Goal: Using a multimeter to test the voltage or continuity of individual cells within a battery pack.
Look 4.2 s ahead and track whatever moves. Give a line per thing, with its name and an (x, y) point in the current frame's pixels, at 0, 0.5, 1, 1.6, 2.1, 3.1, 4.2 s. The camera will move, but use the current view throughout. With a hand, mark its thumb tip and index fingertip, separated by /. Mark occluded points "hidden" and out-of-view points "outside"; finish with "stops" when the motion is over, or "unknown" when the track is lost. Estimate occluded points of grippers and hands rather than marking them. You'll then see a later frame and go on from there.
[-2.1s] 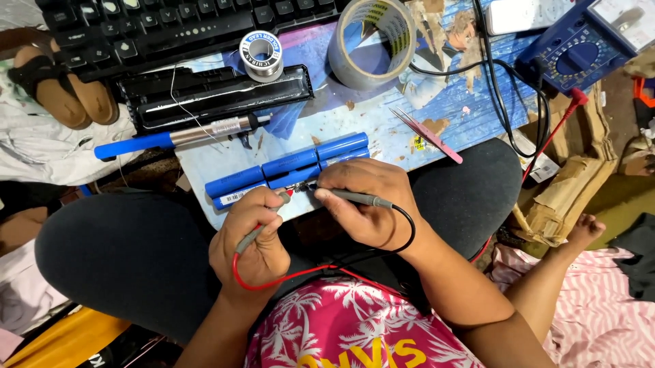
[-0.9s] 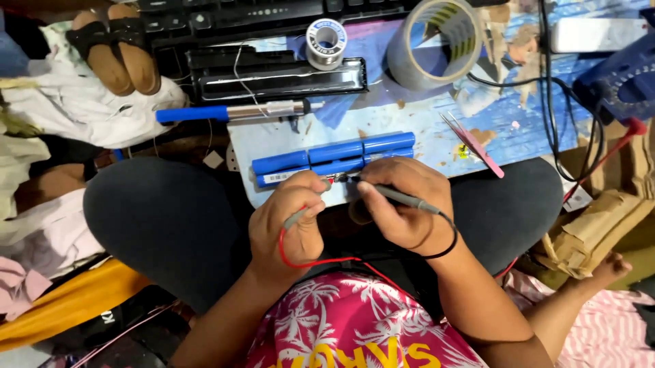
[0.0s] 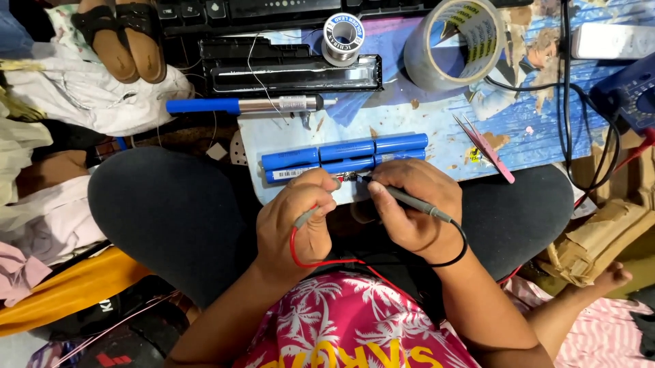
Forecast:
grey multimeter probe with red lead: (309, 213) (307, 213) (306, 212) (307, 212) (308, 212) (305, 211) (337, 291)
grey multimeter probe with black lead: (411, 200) (414, 201) (414, 201) (422, 196) (409, 198) (432, 190) (384, 302)
left hand: (326, 197)/(330, 203) (325, 198)/(329, 203) (326, 195)/(328, 201) (327, 196)/(329, 202) (324, 196)/(329, 203) (323, 196)/(326, 202) (388, 299)/(399, 286)
right hand: (369, 181)/(372, 183) (372, 181)/(374, 184) (378, 180)/(373, 183) (377, 180)/(381, 180) (367, 181)/(371, 182) (390, 182)/(390, 172) (405, 254)/(393, 239)

